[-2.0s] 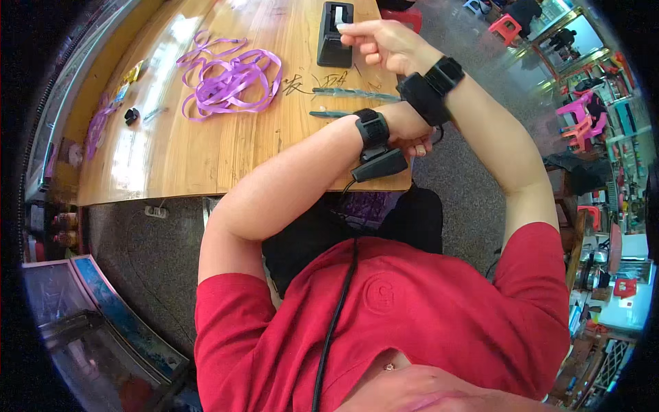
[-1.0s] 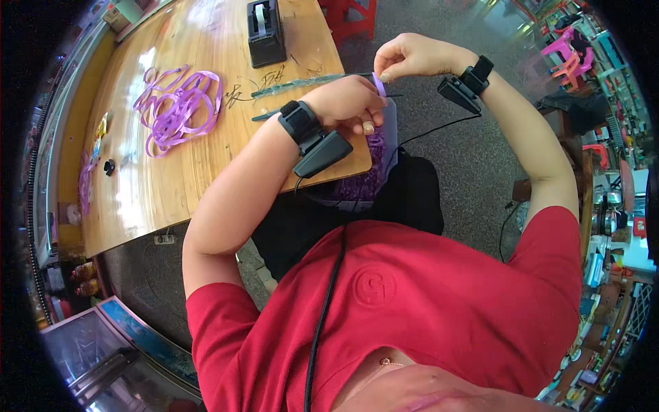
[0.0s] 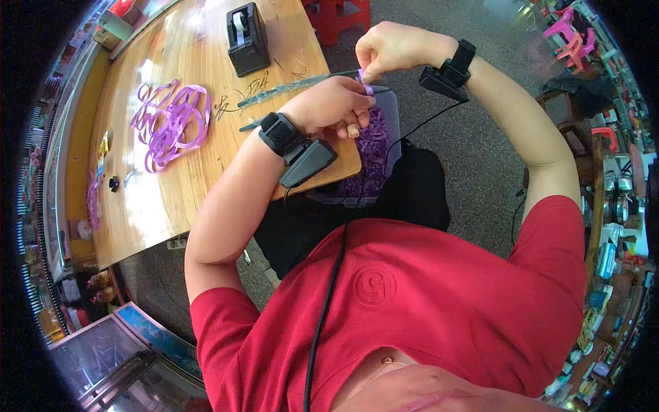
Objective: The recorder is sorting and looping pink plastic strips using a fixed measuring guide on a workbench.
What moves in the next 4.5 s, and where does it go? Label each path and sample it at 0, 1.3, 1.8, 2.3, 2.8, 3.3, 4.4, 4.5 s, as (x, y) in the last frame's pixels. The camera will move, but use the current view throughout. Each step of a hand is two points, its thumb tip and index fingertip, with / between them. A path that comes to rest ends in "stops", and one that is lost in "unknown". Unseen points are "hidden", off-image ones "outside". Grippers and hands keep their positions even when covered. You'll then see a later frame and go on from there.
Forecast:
left hand: (374, 99)/(372, 111) (378, 103)/(371, 111) (377, 101)/(371, 108) (377, 101)/(373, 107) (374, 101)/(371, 110) (372, 102)/(370, 110) (177, 82)/(175, 84) (168, 86)/(167, 88)
right hand: (369, 79)/(372, 69) (392, 60)/(377, 76) (376, 82)/(362, 87) (364, 86)/(348, 91) (361, 67)/(346, 83) (373, 75)/(363, 85) (375, 117)/(376, 120) (373, 118)/(374, 120)

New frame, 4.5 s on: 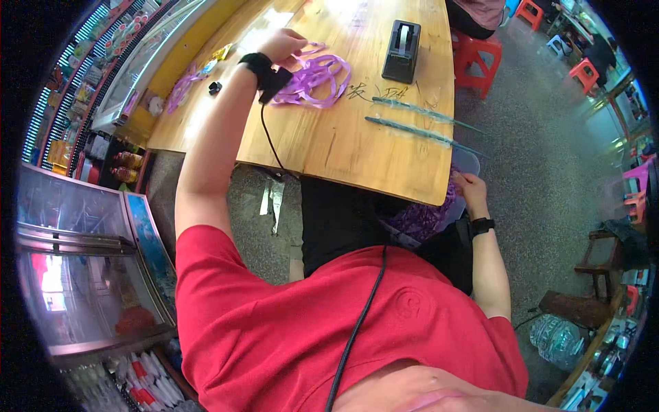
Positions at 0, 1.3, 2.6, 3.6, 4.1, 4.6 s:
pink plastic strip: (312, 48) (507, 177) (501, 196) (500, 173) (492, 145) (459, 130)
left hand: (317, 45)/(312, 46) (501, 153)/(503, 157) (488, 205)/(496, 196) (488, 181)/(490, 181) (476, 151)/(483, 146) (458, 125)/(468, 122)
right hand: (457, 176)/(456, 178) (507, 199)/(495, 186) (520, 192)/(522, 181) (517, 175)/(515, 166) (491, 133)/(486, 124) (464, 132)/(460, 123)

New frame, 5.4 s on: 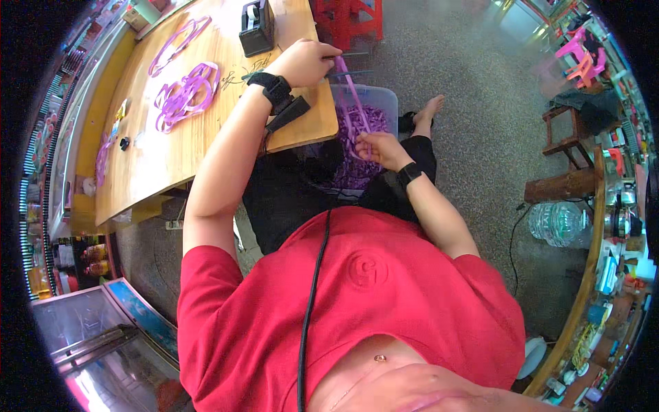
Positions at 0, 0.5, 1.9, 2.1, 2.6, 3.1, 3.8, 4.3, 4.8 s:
pink plastic strip: (351, 95) (348, 104) (351, 118) (351, 119) (350, 116) (354, 123) (357, 125) (361, 130) (363, 130)
left hand: (331, 62)/(340, 53) (331, 60)/(338, 52) (347, 160)/(353, 155) (354, 169)/(356, 167) (355, 164)/(351, 163) (363, 167)/(358, 167) (367, 173)/(360, 176) (372, 188)/(368, 186) (373, 193)/(374, 196)
right hand: (363, 135)/(359, 141) (358, 157)/(355, 164) (351, 178)/(361, 187) (349, 183)/(361, 190) (363, 141)/(360, 141) (344, 80)/(341, 75) (346, 85)/(342, 84) stops

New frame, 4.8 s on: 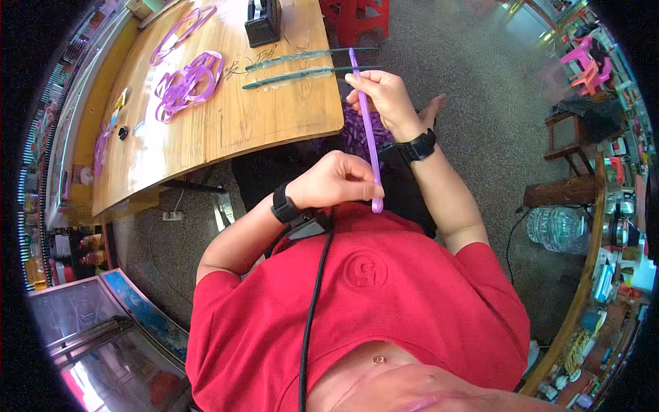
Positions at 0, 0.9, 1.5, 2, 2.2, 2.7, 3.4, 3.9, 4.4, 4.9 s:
pink plastic strip: (368, 126) (361, 30) (356, 63) (356, 67) (353, 66) (351, 80) (362, 92) (361, 91) (360, 99) (360, 99)
left hand: (376, 190)/(377, 193) (337, 10)/(348, 3) (350, 44)/(351, 40) (359, 49)/(352, 49) (358, 49)/(352, 48) (357, 50)/(352, 49) (356, 46)/(351, 43) (356, 47)/(349, 46) (361, 58)/(353, 48) (363, 57)/(351, 50)
right hand: (351, 75)/(349, 83) (372, 20)/(366, 10) (346, 48)/(345, 51) (360, 85)/(360, 104) (361, 90)/(359, 98) (352, 116)/(353, 112) (370, 139)/(368, 130) (370, 145)/(369, 144) (364, 143)/(364, 142) (363, 143)/(363, 144)

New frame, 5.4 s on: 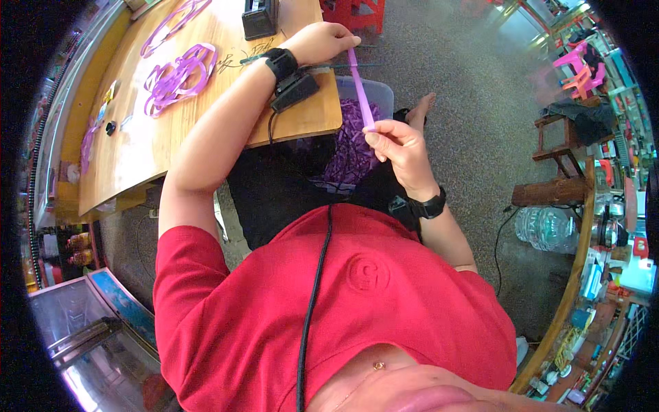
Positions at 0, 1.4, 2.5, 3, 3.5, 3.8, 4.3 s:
pink plastic strip: (359, 88) (348, 43) (352, 61) stops
left hand: (359, 42)/(349, 43) (332, 13)/(330, 19) (353, 45)/(344, 44) unknown
right hand: (370, 139)/(366, 132) (341, 33)/(341, 20) (353, 75)/(348, 76) (356, 71)/(346, 77) (355, 75)/(351, 77) (358, 73)/(354, 76) (341, 25)/(339, 32)

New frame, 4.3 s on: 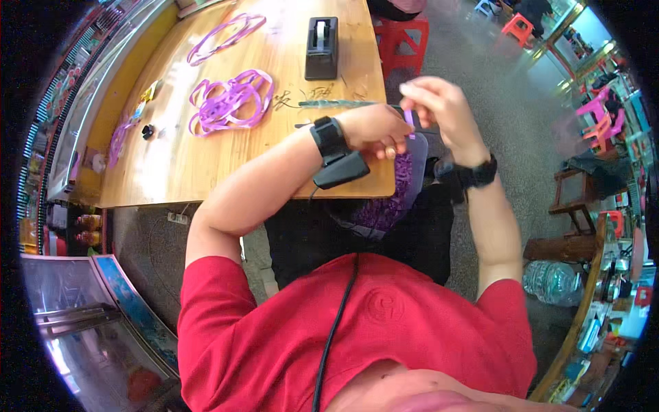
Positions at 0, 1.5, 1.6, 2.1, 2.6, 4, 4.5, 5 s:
piece of clear tape: hidden (323, 58) (325, 61) (400, 90) hidden hidden hidden hidden
left hand: (413, 130)/(407, 142) (425, 137)/(419, 149) (425, 137)/(419, 150) (415, 143)/(413, 142) (409, 142)/(408, 135) (409, 141)/(408, 137) (410, 140)/(407, 142) (412, 144)/(407, 136)
right hand: (408, 88)/(404, 94) (328, 59)/(333, 67) (330, 60)/(334, 68) (403, 85)/(404, 88) (414, 117)/(416, 114) (410, 115)/(413, 110) (407, 119)/(404, 119) (426, 115)/(413, 120)

